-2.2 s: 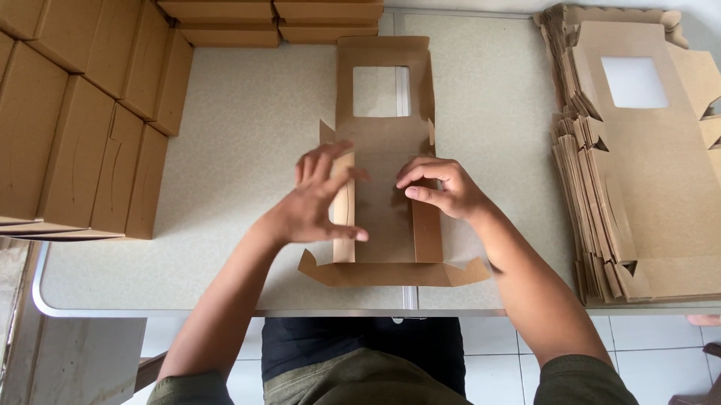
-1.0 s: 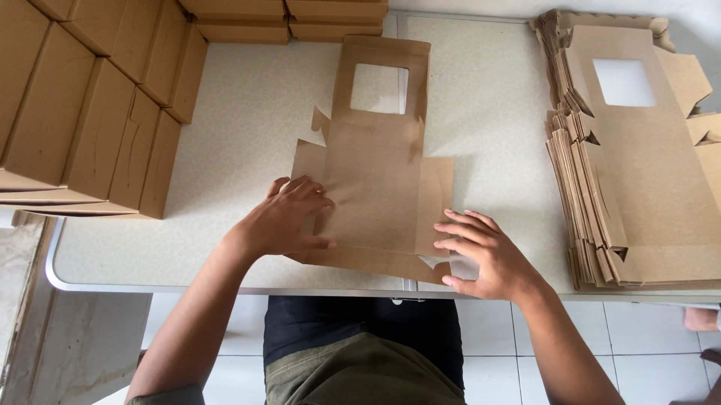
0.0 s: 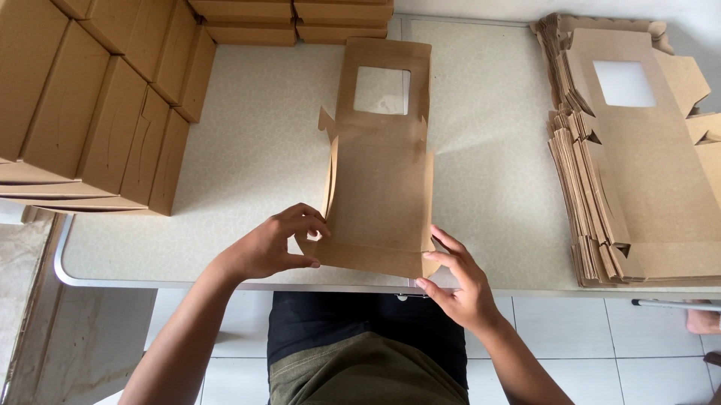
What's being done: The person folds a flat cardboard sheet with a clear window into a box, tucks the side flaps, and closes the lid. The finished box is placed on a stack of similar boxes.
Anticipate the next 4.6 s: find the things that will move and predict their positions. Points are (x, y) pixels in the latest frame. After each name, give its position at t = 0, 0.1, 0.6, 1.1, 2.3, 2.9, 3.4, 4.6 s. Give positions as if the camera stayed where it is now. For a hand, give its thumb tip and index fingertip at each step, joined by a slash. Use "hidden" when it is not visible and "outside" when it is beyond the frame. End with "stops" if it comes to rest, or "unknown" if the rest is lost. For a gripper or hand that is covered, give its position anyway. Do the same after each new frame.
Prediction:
brown cardboard window box: (381, 169) (380, 169) (383, 170) (380, 166) (386, 156) (388, 150) (397, 147) (406, 143)
left hand: (315, 265)/(328, 238) (318, 267)/(328, 238) (318, 266)/(331, 242) (347, 239)/(349, 200) (368, 209)/(374, 186) (366, 184)/(375, 181) (370, 179)/(388, 183) (375, 197)/(384, 167)
right hand: (419, 278)/(425, 258) (417, 280)/(426, 270) (414, 290)/(413, 270) (422, 266)/(430, 234) (433, 220)/(417, 198) (419, 223)/(417, 204) (358, 241)/(364, 239) (368, 216)/(387, 209)

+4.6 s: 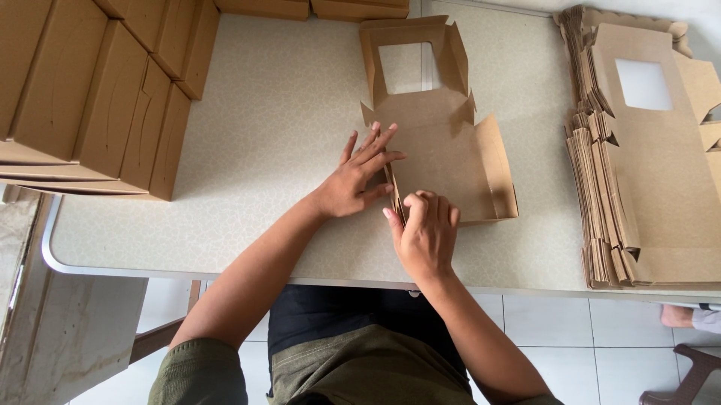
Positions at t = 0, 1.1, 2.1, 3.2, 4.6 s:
brown cardboard window box: (430, 135) (424, 130) (395, 88) (394, 97) (407, 108)
left hand: (393, 190)/(404, 158) (371, 152)/(372, 147) (366, 134)/(368, 136) (369, 152)/(369, 155) (362, 152)/(376, 157)
right hand: (386, 210)/(406, 204) (460, 221)/(457, 221) (440, 162)/(441, 163) (442, 115)/(438, 81) (454, 73)/(448, 74)

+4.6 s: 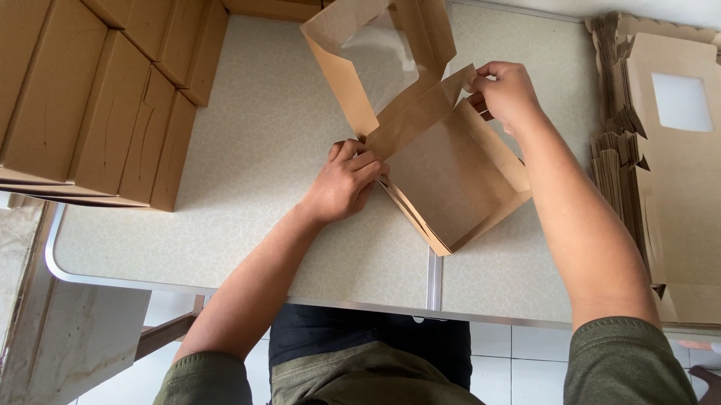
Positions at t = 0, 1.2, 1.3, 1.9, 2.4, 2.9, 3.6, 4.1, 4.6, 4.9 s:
brown cardboard window box: (419, 124) (428, 131) (429, 132) (444, 136) (453, 135) (448, 133) (451, 136) (431, 130) (414, 127) (417, 136)
left hand: (369, 170)/(384, 175) (381, 175)/(379, 179) (381, 175)/(379, 178) (394, 193)/(400, 185) (396, 209)/(410, 183) (384, 172)/(399, 169) (397, 185)/(403, 177) (361, 156)/(376, 154) (344, 144)/(362, 130) (347, 146)/(355, 134)
right hand: (472, 86)/(466, 87) (481, 116)/(472, 112) (482, 118)/(473, 112) (497, 130)/(490, 128) (493, 128)/(493, 138) (489, 120)/(489, 131) (493, 123)/(486, 130) (471, 128)/(472, 129) (472, 149)/(493, 90) (488, 124)/(515, 74)

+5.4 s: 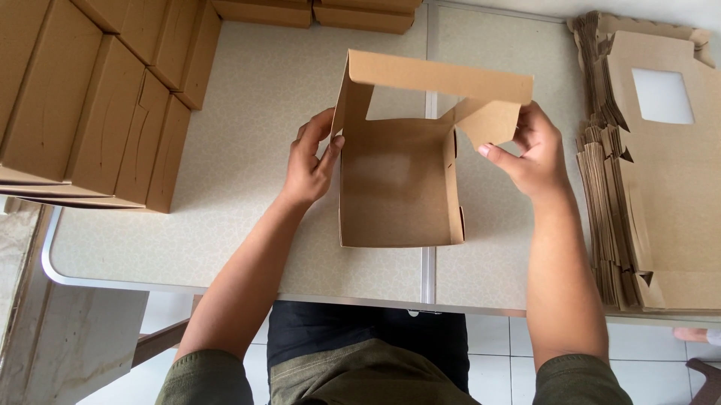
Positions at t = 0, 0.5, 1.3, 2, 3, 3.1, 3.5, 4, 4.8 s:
brown cardboard window box: (408, 144) (420, 160) (422, 162) (420, 162) (437, 156) stops
left hand: (341, 138)/(342, 112) (341, 136)/(350, 113) (343, 138)/(357, 115) (343, 137)/(358, 117) (372, 178)/(378, 136) (381, 182)/(380, 140) (395, 191)/(397, 155) (390, 190)/(394, 155) (388, 188)/(393, 160)
right hand: (481, 146)/(497, 106) (467, 151)/(482, 112) (469, 146)/(472, 116) (496, 171)/(473, 119) (496, 146)/(486, 118) stops

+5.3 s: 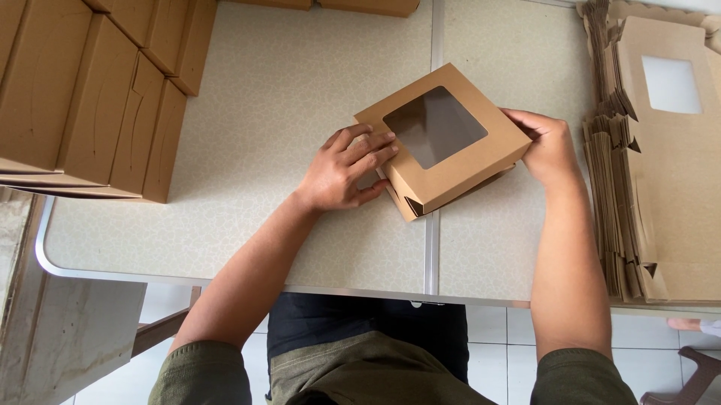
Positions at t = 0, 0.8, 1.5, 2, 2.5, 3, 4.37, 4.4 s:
brown cardboard window box: (438, 139) (402, 110) (383, 103) (387, 106) (396, 109) (395, 104) stops
left hand: (387, 179)/(397, 150) (348, 166)/(360, 101) (321, 138)/(332, 83) (329, 123)/(331, 79) (330, 114)/(337, 79) (325, 106)/(332, 78) stops
right hand: (502, 134)/(496, 107) (454, 153)/(472, 99) (428, 167)/(434, 120) (435, 149)/(438, 122) (440, 142)/(446, 120) (438, 152)/(441, 131) stops

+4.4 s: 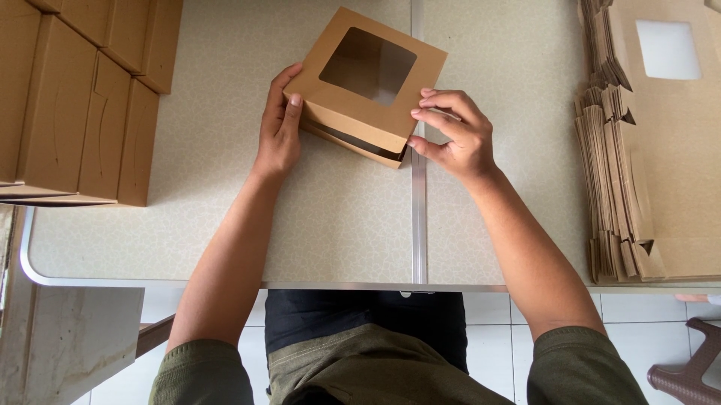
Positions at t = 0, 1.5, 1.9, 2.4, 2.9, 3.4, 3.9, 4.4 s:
brown cardboard window box: (364, 88) (346, 74) (341, 76) (337, 77) (339, 76) (342, 71) stops
left hand: (294, 97)/(300, 67) (358, 127)/(336, 137) (351, 121)/(328, 135) (344, 124)/(325, 136) (344, 142)/(334, 156) (329, 131)/(323, 143) (303, 131)/(306, 134) (315, 132)/(317, 128)
right hand: (409, 137)/(414, 113) (401, 117)/(410, 83) (396, 114)/(404, 88) (394, 115)/(403, 93) (376, 137)/(395, 97) (369, 143)/(375, 101) (379, 135)/(377, 99) (379, 134)/(378, 101)

